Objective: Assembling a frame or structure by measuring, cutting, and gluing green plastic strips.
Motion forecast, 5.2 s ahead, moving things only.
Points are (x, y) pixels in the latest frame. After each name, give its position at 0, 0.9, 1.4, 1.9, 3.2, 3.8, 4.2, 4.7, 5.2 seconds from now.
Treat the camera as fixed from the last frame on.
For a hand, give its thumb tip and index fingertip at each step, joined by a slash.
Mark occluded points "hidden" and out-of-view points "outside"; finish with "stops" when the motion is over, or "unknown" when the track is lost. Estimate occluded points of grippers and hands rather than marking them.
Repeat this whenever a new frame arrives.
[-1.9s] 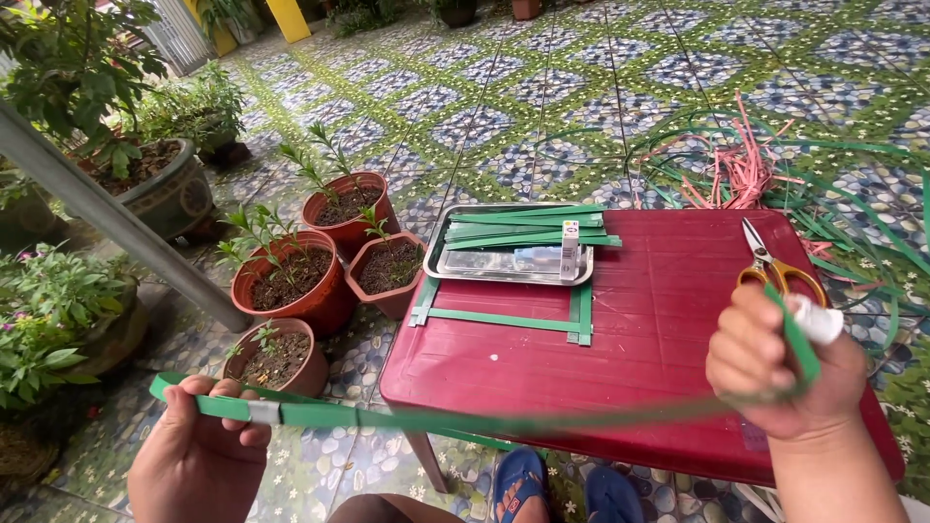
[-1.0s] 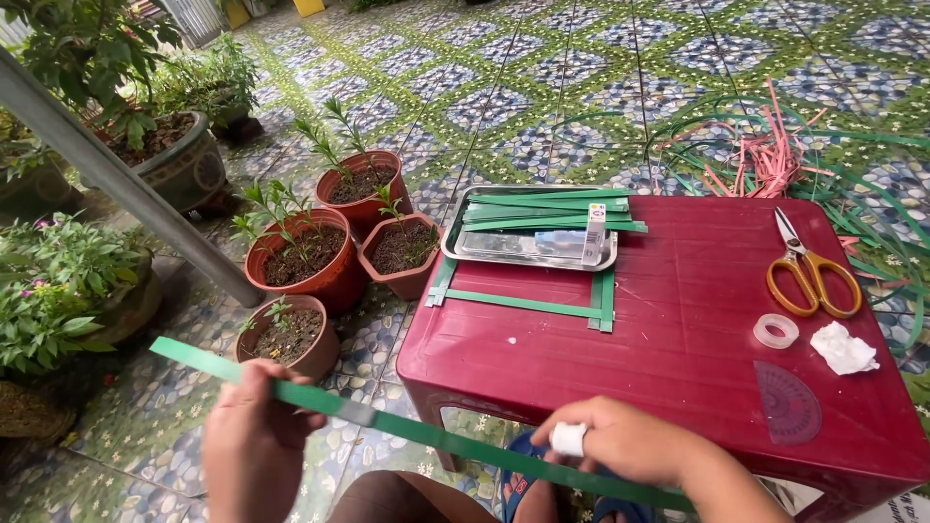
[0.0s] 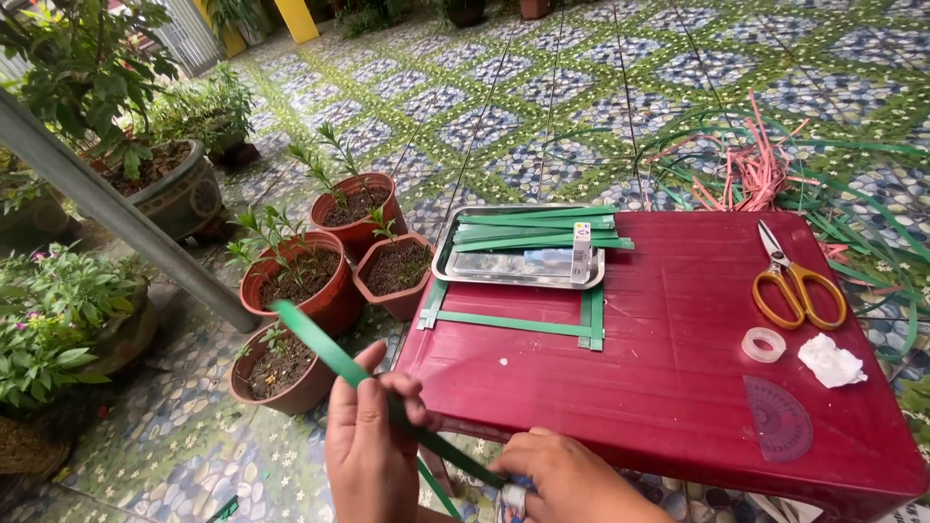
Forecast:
long green plastic strip: (353, 372) (607, 373) (540, 307) (542, 363) (509, 305) (484, 304) (466, 304) (449, 315) (432, 309)
crumpled white tissue: (831, 362) (831, 362) (831, 362) (831, 362) (813, 350) (680, 291) (518, 317) (518, 336) (552, 344)
right hand: (535, 498)/(491, 471) (852, 311)/(780, 273) (682, 327)/(636, 349) (639, 352)/(622, 354) (825, 348)/(831, 323) (691, 322)/(702, 311) (536, 347)/(527, 304) (544, 350)/(530, 330) (577, 354)/(565, 337)

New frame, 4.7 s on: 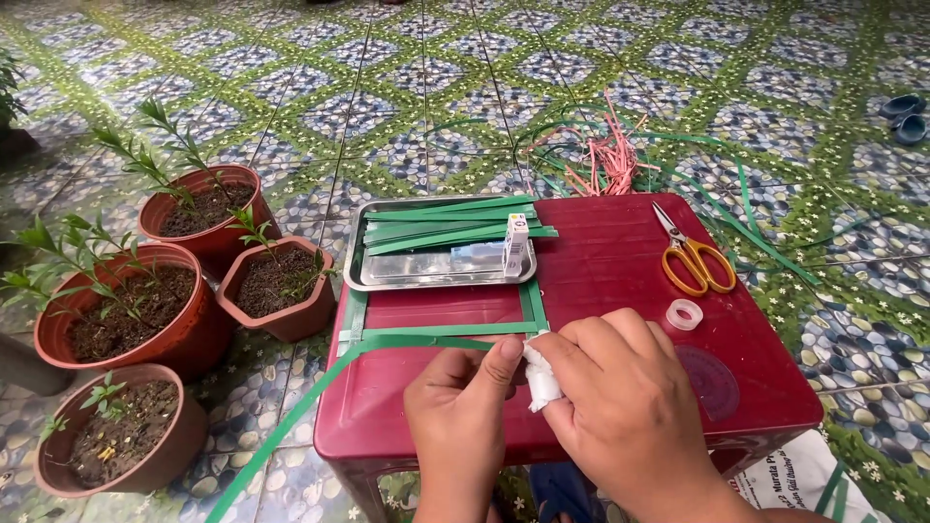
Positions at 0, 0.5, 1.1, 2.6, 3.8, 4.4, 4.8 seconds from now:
long green plastic strip: (421, 341) (396, 337) (377, 338) (382, 351) (394, 359) (432, 341) (457, 323)
crumpled white tissue: (536, 359) (565, 359) (618, 356) (668, 343) (528, 341) (624, 309) (747, 253)
left hand: (514, 341)/(513, 365) (460, 323)/(470, 339) (485, 333)/(478, 306) (437, 344)/(450, 316) (478, 337)/(485, 312) (450, 332)/(460, 318) (427, 328)/(442, 343)
right hand: (557, 369)/(538, 346) (583, 363)/(569, 347) (641, 359)/(621, 342) (675, 352)/(663, 327) (515, 350)/(521, 349) (630, 292)/(626, 284) (761, 228)/(757, 232)

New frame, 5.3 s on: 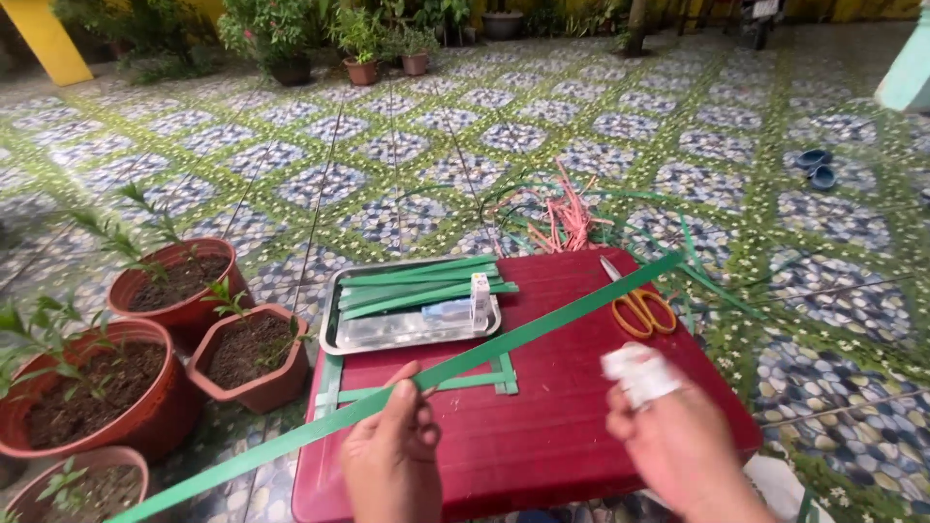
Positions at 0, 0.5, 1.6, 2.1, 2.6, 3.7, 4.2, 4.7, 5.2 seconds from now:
long green plastic strip: (400, 391) (389, 426) (379, 423) (392, 394) (406, 382) (359, 376) (353, 413) (426, 399) (434, 406)
crumpled white tissue: (625, 363) (520, 385) (461, 383) (560, 362) (737, 300) (677, 384) (466, 426) (456, 391) (470, 389)
left hand: (410, 389)/(421, 381) (450, 396)/(455, 371) (439, 395)/(451, 417) (376, 390)/(396, 408) (348, 391)/(354, 409) (335, 378)/(344, 389) (386, 389)/(398, 382) (388, 391)/(413, 380) (398, 389)/(431, 414)
right hand: (633, 375)/(627, 354) (531, 380)/(528, 373) (482, 388)/(477, 386) (561, 345)/(550, 331) (735, 277)/(731, 264) (677, 349)/(665, 347) (478, 419)/(446, 408) (456, 414)/(439, 402) (466, 398)/(460, 383)

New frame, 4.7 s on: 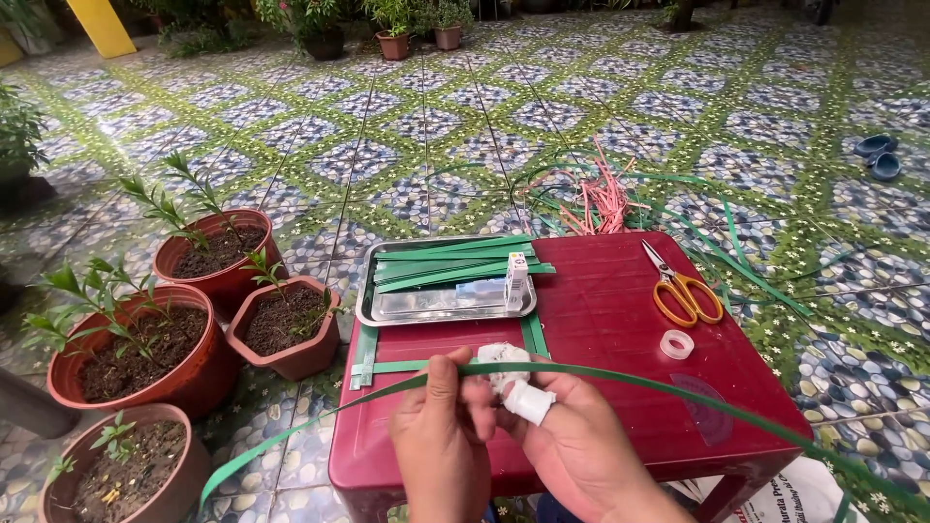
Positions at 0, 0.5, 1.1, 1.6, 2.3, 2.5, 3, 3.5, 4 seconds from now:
long green plastic strip: (472, 370) (480, 378) (442, 358) (400, 344) (398, 345) (390, 339) (381, 387) (381, 400) (366, 388)
crumpled white tissue: (503, 365) (513, 365) (687, 327) (810, 311) (610, 329) stops
left hand: (436, 360)/(459, 352) (446, 359)/(479, 386) (341, 350)/(364, 367) (283, 357)/(306, 362) (253, 368)/(285, 364) (257, 369)/(284, 348) (504, 372)/(519, 365) (504, 377)/(505, 362) (478, 373)/(483, 358)
right hand: (505, 387)/(487, 374) (512, 373)/(506, 357) (693, 330)/(681, 311) (804, 326)/(800, 296) (690, 344)/(623, 353) (668, 405)/(637, 412) (572, 406)/(558, 356) (577, 387)/(589, 334) (580, 384)/(596, 338)

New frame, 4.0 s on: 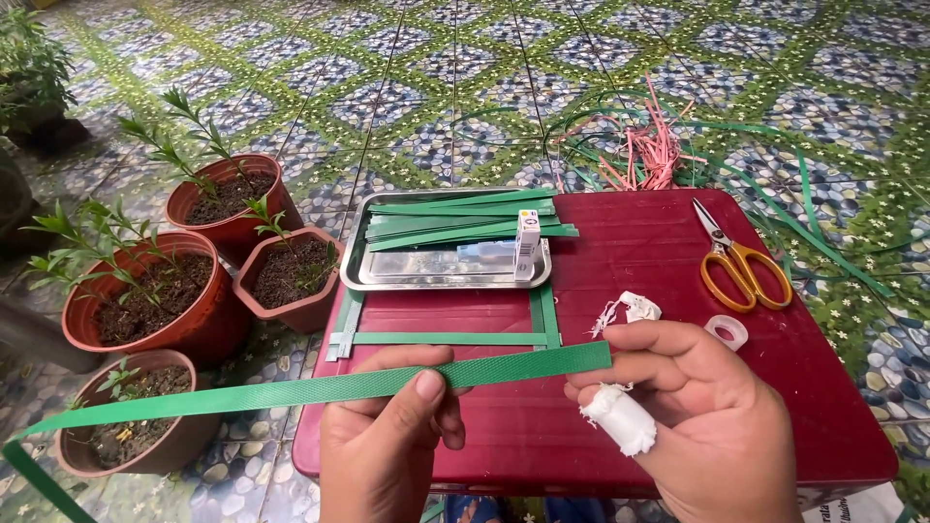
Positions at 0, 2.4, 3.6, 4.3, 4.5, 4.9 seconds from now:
long green plastic strip: (276, 392) hidden (594, 294) (638, 334) (636, 333) (630, 327)
left hand: (436, 377)/(450, 355) outside (589, 384)/(610, 365) (613, 444)/(632, 434) (628, 461)/(647, 448) (636, 467)/(634, 420)
right hand: (579, 400)/(608, 337) (702, 337)/(659, 319) (668, 356)/(627, 341) (632, 344)/(627, 351) (636, 344)/(616, 322) (633, 342)/(615, 321)

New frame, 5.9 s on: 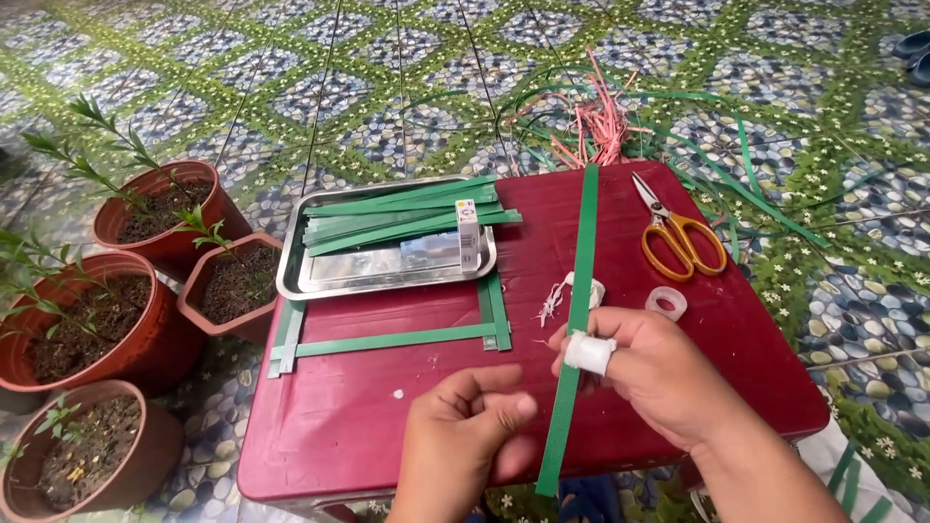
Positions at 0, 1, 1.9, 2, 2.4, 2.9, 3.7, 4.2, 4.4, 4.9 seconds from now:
long green plastic strip: (580, 305) (577, 301) (583, 289) (583, 291) (592, 300) (591, 299) (543, 310) (537, 322) (536, 315) (504, 292)
translucent purple protractor: hidden hidden hidden hidden hidden hidden (696, 385) (691, 386) (691, 387) (702, 363)
left hand: (532, 399)/(521, 379) (540, 416)/(541, 390) (581, 462)/(588, 437) (580, 461)/(585, 440) (534, 406)/(528, 383) (537, 406)/(544, 383) (561, 425)/(568, 406) (553, 413)/(560, 396) (552, 413)/(549, 415) (519, 394)/(527, 353)
right hand: (565, 351)/(554, 343) (557, 358)/(546, 347) (577, 336)/(557, 291) (572, 334)/(557, 289) (583, 321)/(568, 282) (584, 324)/(568, 283) (704, 349)/(707, 333) (698, 394)/(702, 357) (688, 396)/(700, 356) (716, 369)/(690, 345)

